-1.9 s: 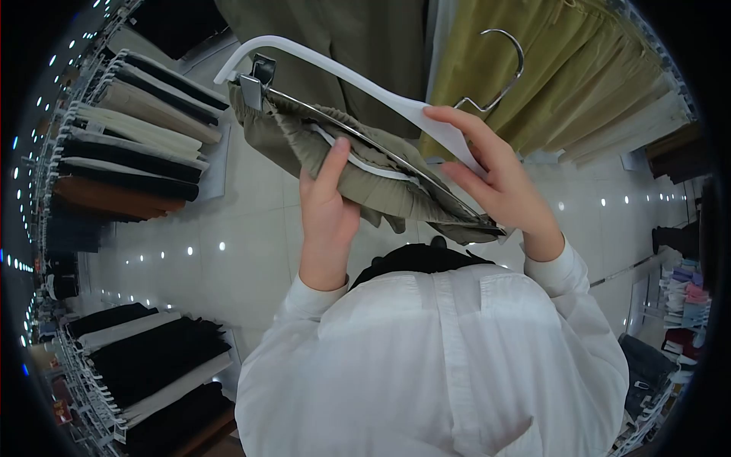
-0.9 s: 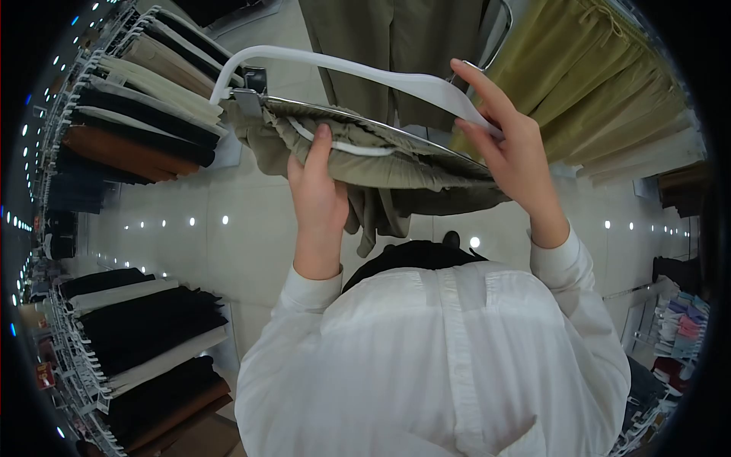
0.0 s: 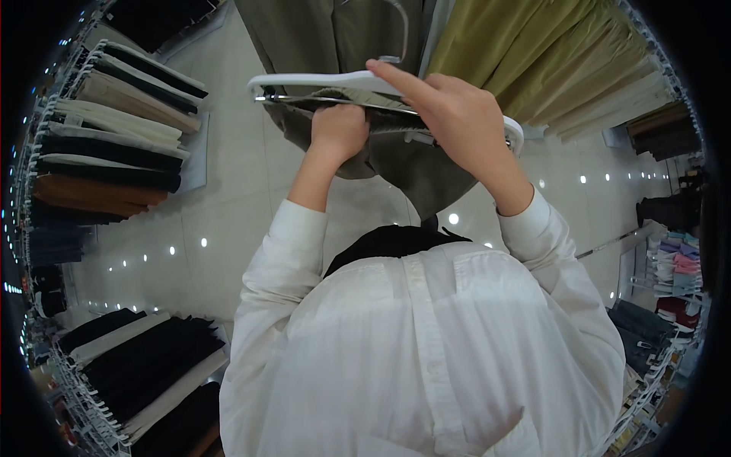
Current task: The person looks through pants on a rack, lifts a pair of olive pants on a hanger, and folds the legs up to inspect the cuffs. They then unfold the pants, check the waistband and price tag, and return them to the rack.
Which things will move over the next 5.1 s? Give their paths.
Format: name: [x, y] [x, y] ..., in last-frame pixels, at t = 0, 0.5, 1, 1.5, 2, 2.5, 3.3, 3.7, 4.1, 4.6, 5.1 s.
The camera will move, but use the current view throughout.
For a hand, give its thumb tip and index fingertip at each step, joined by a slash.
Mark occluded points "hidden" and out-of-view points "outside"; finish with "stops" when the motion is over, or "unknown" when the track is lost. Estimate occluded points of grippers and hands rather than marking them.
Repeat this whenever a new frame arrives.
olive pants on a white clip hanger: [388, 135] [428, 101] [468, 84] [491, 78] [482, 72] [464, 73] [485, 121] [470, 109] [441, 76] [404, 59] [330, 68]
left hand: [355, 124]/[353, 123] [406, 70]/[408, 52] [451, 63]/[465, 70] [496, 91]/[489, 66] [453, 64]/[478, 71] [420, 67]/[464, 69] [455, 112]/[460, 101] [426, 38]/[416, 25] [293, 17]/[280, 26] [203, 25]/[201, 34] [151, 99]/[154, 106]
right hand: [421, 101]/[384, 69] [476, 73]/[467, 27] [492, 97]/[502, 34] [522, 115]/[530, 52] [520, 103]/[517, 52] [516, 87]/[505, 48] [499, 53]/[481, 22] [493, 52]/[471, 26] [519, 101]/[502, 38] [499, 104]/[491, 86] [492, 160]/[487, 156]

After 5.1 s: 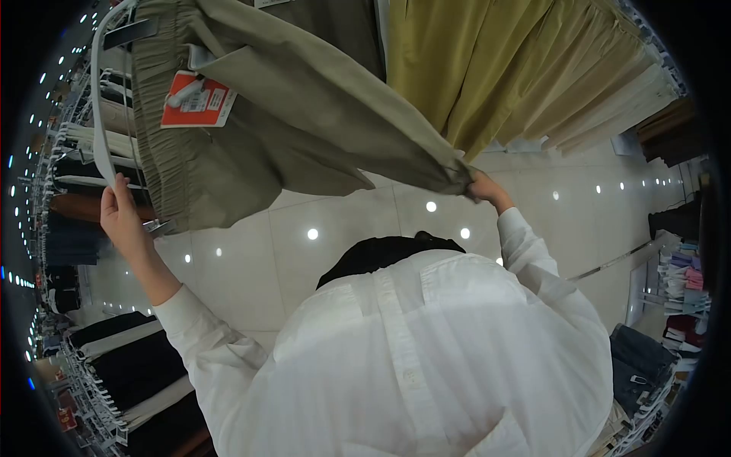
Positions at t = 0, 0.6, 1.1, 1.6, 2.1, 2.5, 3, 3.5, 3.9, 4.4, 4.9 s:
olive pants on a white clip hanger: [263, 120] [350, 117] [345, 136] [365, 145] [343, 152] [316, 160] [346, 179] [347, 180] [342, 174] [350, 173] [345, 176]
left hand: [120, 178]/[124, 180] [292, 179]/[297, 154] [257, 149]/[292, 133] [287, 155]/[296, 152] [311, 173]/[331, 166] [246, 180]/[271, 164] [292, 214]/[302, 198] [283, 193]/[312, 171] [267, 163]/[309, 155] [319, 200]/[314, 159] [290, 200]/[305, 181]
right hand: [466, 183]/[462, 179] [335, 143]/[315, 114] [314, 218]/[306, 167] [401, 81]/[384, 86] [309, 156]/[312, 165] [403, 145]/[382, 143] [448, 123]/[412, 115] [412, 215]/[371, 149] [371, 211]/[357, 164] [410, 157]/[373, 153] [395, 199]/[376, 171]

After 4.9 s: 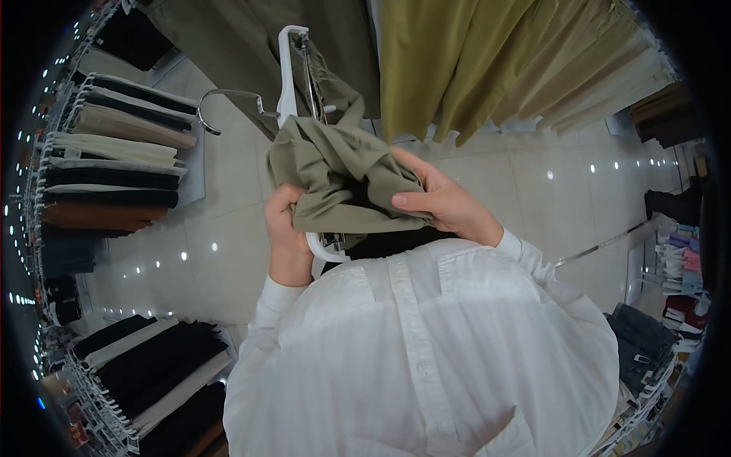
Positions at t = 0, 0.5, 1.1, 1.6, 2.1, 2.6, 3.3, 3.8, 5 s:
olive pants on a white clip hanger: [340, 160] [355, 154] [347, 146] [350, 169] [341, 179] [322, 143] [294, 182] [288, 203] [264, 163]
left hand: [284, 189]/[299, 168] [264, 168]/[301, 160] [268, 202]/[291, 197] [274, 215]/[282, 215] [246, 182]/[237, 169] [222, 158]/[221, 145] [228, 181]/[221, 170] [234, 207]/[224, 203] [172, 200]/[176, 185]
right hand: [397, 182]/[373, 153] [425, 171]/[390, 166] [419, 113]/[413, 98] [396, 164]/[408, 145] [411, 200]/[354, 172] [326, 252]/[348, 228] [364, 133]/[373, 114] [329, 142]/[322, 116] [403, 15]/[401, 13]

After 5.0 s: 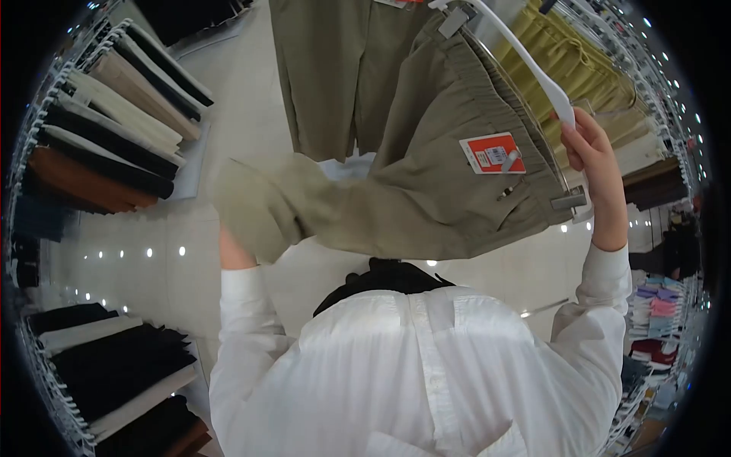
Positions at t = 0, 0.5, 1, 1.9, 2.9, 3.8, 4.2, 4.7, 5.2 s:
olive pants on a white clip hanger: [423, 183] [468, 135] [483, 85] [397, 115] [418, 80] [368, 60] [371, 66] [370, 68] [367, 73]
left hand: [238, 185]/[246, 168] [336, 140]/[341, 130] [494, 166]/[463, 91] [307, 65]/[318, 37] [411, 68]/[406, 48] [353, 64]/[367, 44] [388, 82]/[384, 62] [387, 89]/[388, 67] [336, 67]/[358, 55]
right hand: [564, 122]/[552, 113] [556, 99]/[544, 100] [460, 41]/[448, 48] [482, 79]/[488, 77] [495, 69]/[502, 76] [459, 57]/[466, 66] [457, 69]/[462, 80] [462, 76]/[465, 85] [454, 80]/[453, 83]

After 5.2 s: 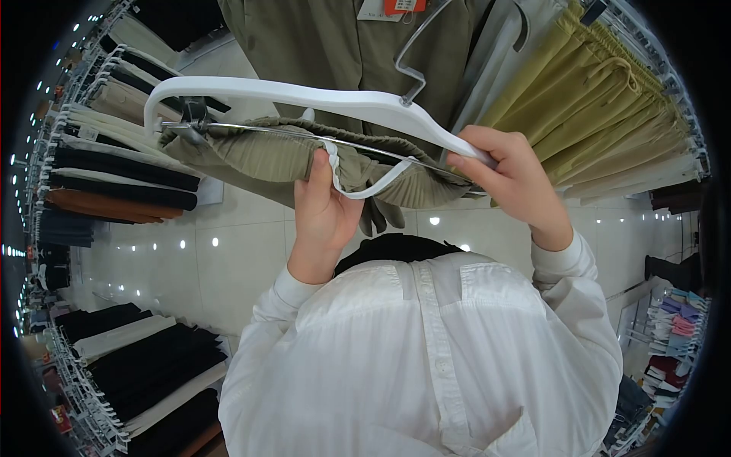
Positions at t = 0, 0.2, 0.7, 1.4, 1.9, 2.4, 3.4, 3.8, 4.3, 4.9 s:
olive pants on a white clip hanger: [337, 162] [339, 162] [339, 159] [341, 173] [358, 186] [396, 183] [332, 140] [344, 106] [369, 137] [388, 111]
left hand: [300, 156]/[330, 126] [299, 149]/[330, 121] [339, 162]/[348, 122] [361, 171]/[358, 150] [412, 205]/[403, 165] [325, 150]/[308, 111] [419, 115]/[393, 62] [481, 97]/outside [294, 149]/[269, 118] [321, 181]/[307, 147]
right hand: [453, 160]/[454, 158] [445, 163]/[446, 160] [428, 176]/[425, 156] [424, 171]/[430, 165] [459, 139]/[466, 69] [427, 108]/[418, 33] [468, 211]/[430, 130] [522, 75]/[542, 69] [567, 80]/[577, 78] [624, 53]/[616, 43]

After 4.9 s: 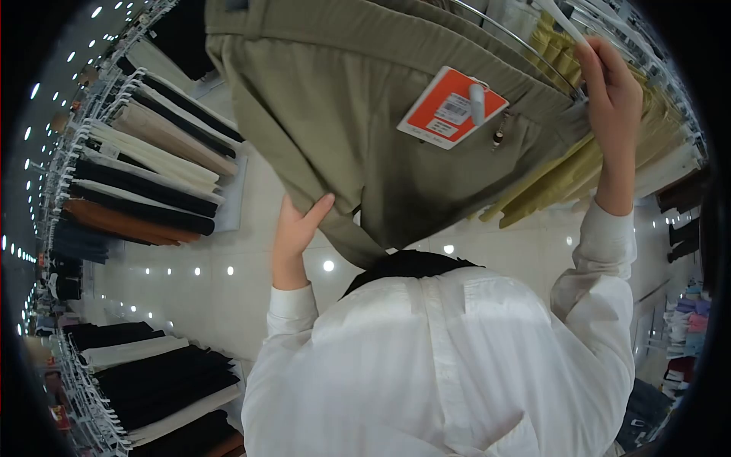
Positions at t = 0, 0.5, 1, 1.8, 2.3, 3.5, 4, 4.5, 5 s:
olive pants on a white clip hanger: [388, 131] [407, 147] [460, 181] [455, 172] [443, 186] [423, 193] [454, 192] [452, 188] [450, 179]
left hand: [334, 198]/[322, 169] [314, 140]/[288, 115] [367, 208]/[389, 175] [299, 204]/[288, 186] [365, 132]/[351, 118] [334, 112]/[320, 106] [319, 109]/[307, 110] [318, 115]/[304, 116] [315, 123]/[304, 126]
right hand: [584, 48]/[578, 42] [587, 95]/[591, 88] [566, 110]/[572, 91] [542, 98]/[557, 94] [502, 105]/[516, 89] [476, 242]/[456, 233] [566, 199]/[527, 183] [563, 209]/[527, 186] [536, 200]/[507, 183]

